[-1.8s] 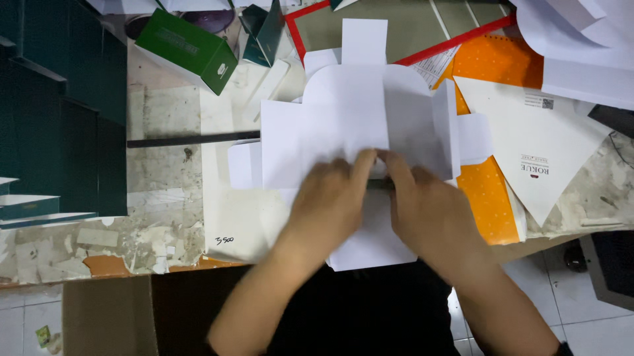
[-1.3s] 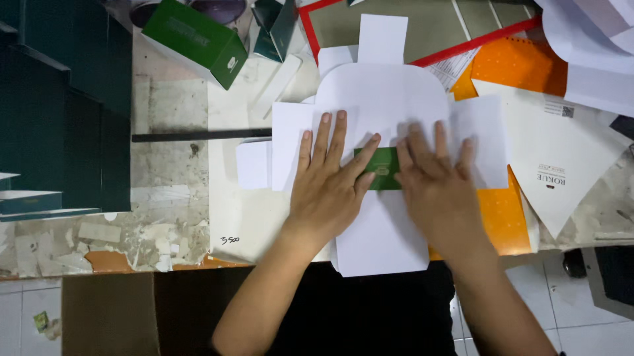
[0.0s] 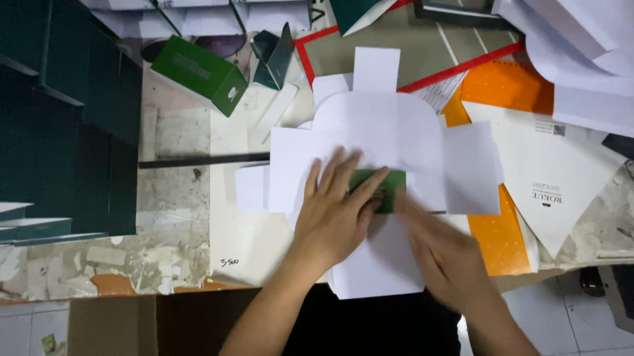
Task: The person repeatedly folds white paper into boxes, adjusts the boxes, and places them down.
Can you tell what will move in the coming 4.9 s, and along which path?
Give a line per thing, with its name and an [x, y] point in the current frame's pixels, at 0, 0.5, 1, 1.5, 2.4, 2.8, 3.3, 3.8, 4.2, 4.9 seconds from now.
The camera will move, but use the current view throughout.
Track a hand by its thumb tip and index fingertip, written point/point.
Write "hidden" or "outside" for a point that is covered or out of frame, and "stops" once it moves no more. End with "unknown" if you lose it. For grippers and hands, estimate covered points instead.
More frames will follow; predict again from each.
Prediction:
white and green paper box blank: [378, 158] [415, 176] [387, 235] [379, 245] [379, 248] [380, 249] [379, 257] [380, 260] [379, 252] [381, 253]
left hand: [373, 202]/[388, 169] [400, 323]/[406, 320] [300, 266]/[308, 214] [326, 252]/[338, 205] [337, 240]/[337, 194] [337, 235]/[336, 201] [360, 258]/[344, 191] [336, 226]/[354, 195] [339, 197]/[351, 198] [348, 194]/[356, 206]
right hand: [414, 235]/[394, 200] [463, 240]/[469, 222] [460, 266]/[492, 196] [434, 254]/[438, 222] [426, 221]/[424, 186] [440, 244]/[429, 208] [424, 230]/[412, 190] [421, 221]/[411, 186] [427, 212]/[418, 196] [427, 200]/[429, 208]

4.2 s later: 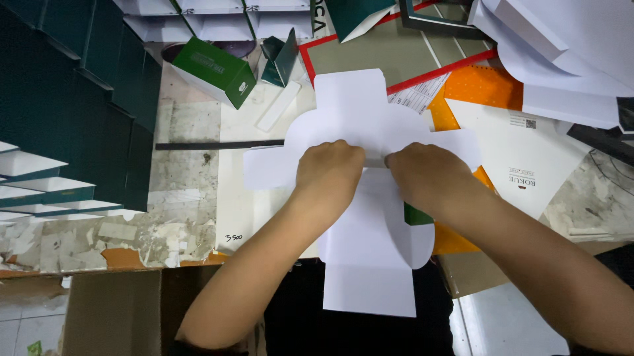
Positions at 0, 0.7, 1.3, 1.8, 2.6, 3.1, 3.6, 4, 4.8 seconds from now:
white and green paper box blank: [371, 222] [373, 224] [373, 227] [373, 225] [372, 124] [364, 183] [371, 190] [368, 199] [366, 207]
left hand: [336, 172]/[347, 173] [344, 169]/[351, 179] [346, 166]/[350, 176] [337, 170]/[347, 181] [314, 177]/[282, 126] [308, 188]/[307, 168] [328, 182]/[332, 166] [326, 181]/[329, 168] [340, 245]/[330, 193]
right hand: [414, 186]/[406, 174] [414, 176]/[416, 184] [398, 172]/[399, 175] [413, 174]/[415, 178] [561, 197]/[522, 166] [414, 212]/[420, 190] [413, 185]/[416, 178] [399, 182]/[396, 187] [399, 207]/[402, 184]

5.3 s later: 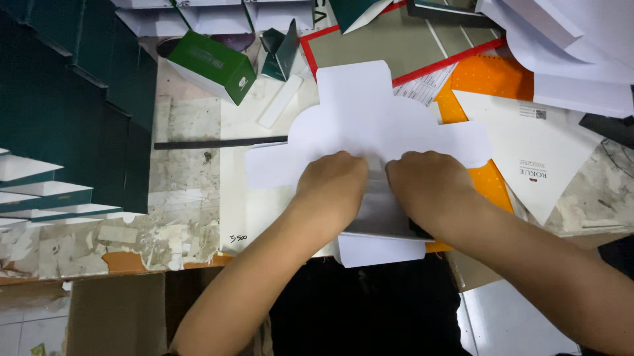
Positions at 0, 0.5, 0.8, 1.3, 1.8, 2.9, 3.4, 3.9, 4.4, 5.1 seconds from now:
white and green paper box blank: [379, 203] [385, 205] [401, 149] [396, 160] [399, 181] [422, 168] [404, 179] [403, 199] [334, 139] [397, 196]
left hand: [338, 195]/[348, 193] [348, 186]/[362, 187] [352, 173]/[357, 111] [359, 166]/[361, 102] [370, 162]/[384, 115] [409, 168]/[359, 100] [359, 186]/[365, 138] [360, 197]/[371, 156] [314, 141]/[273, 119] [366, 198]/[385, 135]
right hand: [422, 190]/[411, 184] [428, 189]/[416, 192] [416, 158]/[506, 79] [406, 186]/[408, 144] [413, 181]/[410, 129] [439, 173]/[490, 111] [411, 177]/[437, 142] [430, 167]/[407, 140] [400, 187]/[458, 128] [411, 187]/[403, 135]

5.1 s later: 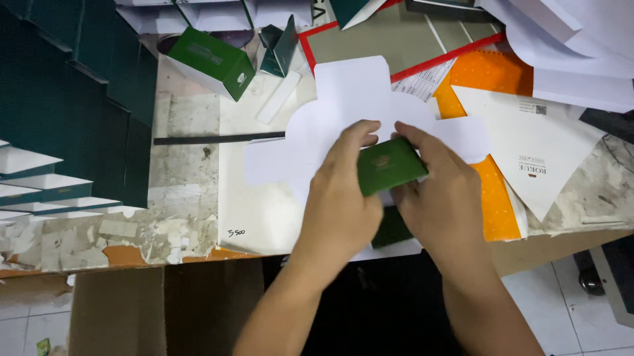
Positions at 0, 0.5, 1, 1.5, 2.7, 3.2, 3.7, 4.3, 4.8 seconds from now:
white and green paper box blank: [391, 188] [389, 189] [387, 210] [396, 179] [361, 218] [361, 203] [374, 208] [323, 192] [316, 199]
left hand: [360, 190]/[378, 127] [359, 177]/[366, 149] [357, 176]/[374, 165] [396, 165]/[333, 102] [334, 149]/[373, 128] [313, 155]/[368, 122] [325, 151]/[391, 134] [266, 144]/[331, 120] [258, 178]/[310, 140]
right hand: [406, 180]/[398, 127] [408, 179]/[406, 142] [401, 182]/[400, 147] [418, 166]/[454, 110] [385, 167]/[403, 166] [369, 277]/[342, 257] [352, 261]/[344, 257] [363, 305]/[374, 272] [361, 277]/[333, 266]

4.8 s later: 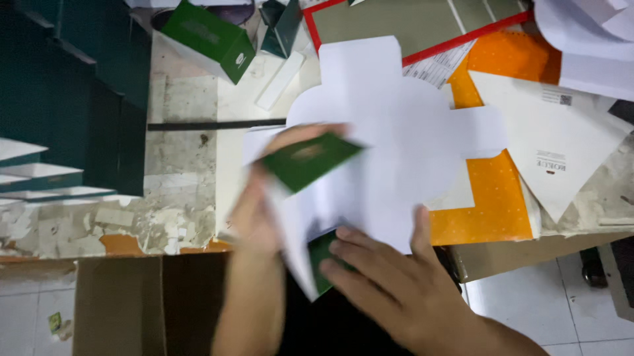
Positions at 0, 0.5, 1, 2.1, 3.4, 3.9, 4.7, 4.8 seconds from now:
white and green paper box blank: [381, 140] [381, 140] [374, 136] [368, 133] [370, 113] [365, 111] [359, 111] [359, 111]
left hand: [252, 180]/[312, 135] [166, 295]/[101, 258] [327, 229]/[353, 212] [349, 185]/[355, 173] [337, 150]/[340, 120] [359, 154]/[362, 123] [362, 154]/[365, 125] [359, 159]/[359, 119]
right hand: [363, 286]/[334, 271] [401, 252]/[387, 226] [411, 237]/[396, 211] [384, 199]/[393, 166] [367, 162]/[359, 139] [389, 157]/[384, 127] stops

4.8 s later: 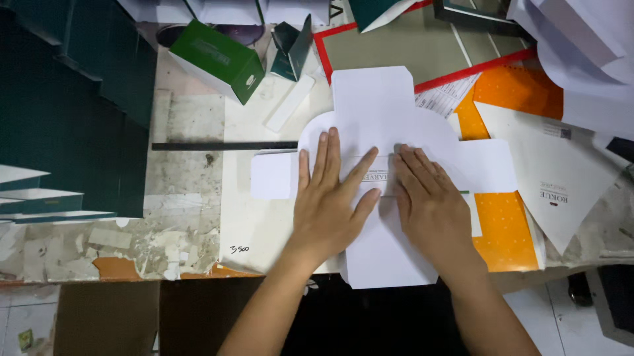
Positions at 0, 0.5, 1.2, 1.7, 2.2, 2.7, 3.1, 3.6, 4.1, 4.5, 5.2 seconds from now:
white and green paper box blank: [381, 148] [370, 186] [382, 165] [375, 157] [376, 156] [378, 148] [380, 149] [381, 149] [377, 163] [374, 160] [370, 153]
left hand: [372, 190]/[372, 150] [289, 247]/[281, 221] [352, 261]/[379, 243] [367, 229]/[378, 212] [365, 218]/[374, 209] [357, 188]/[373, 154] [356, 179]/[361, 150] [343, 182]/[338, 138] [347, 225]/[357, 222] [322, 245]/[362, 213] [363, 221]/[368, 198]
right hand: [398, 185]/[394, 156] [480, 191]/[452, 206] [412, 244]/[399, 240] [399, 229]/[397, 212] [394, 230]/[394, 202] [402, 184]/[405, 146] [382, 190]/[378, 160] [387, 194]/[392, 156] [431, 202]/[428, 181] [428, 219]/[413, 210] [391, 218]/[390, 185]

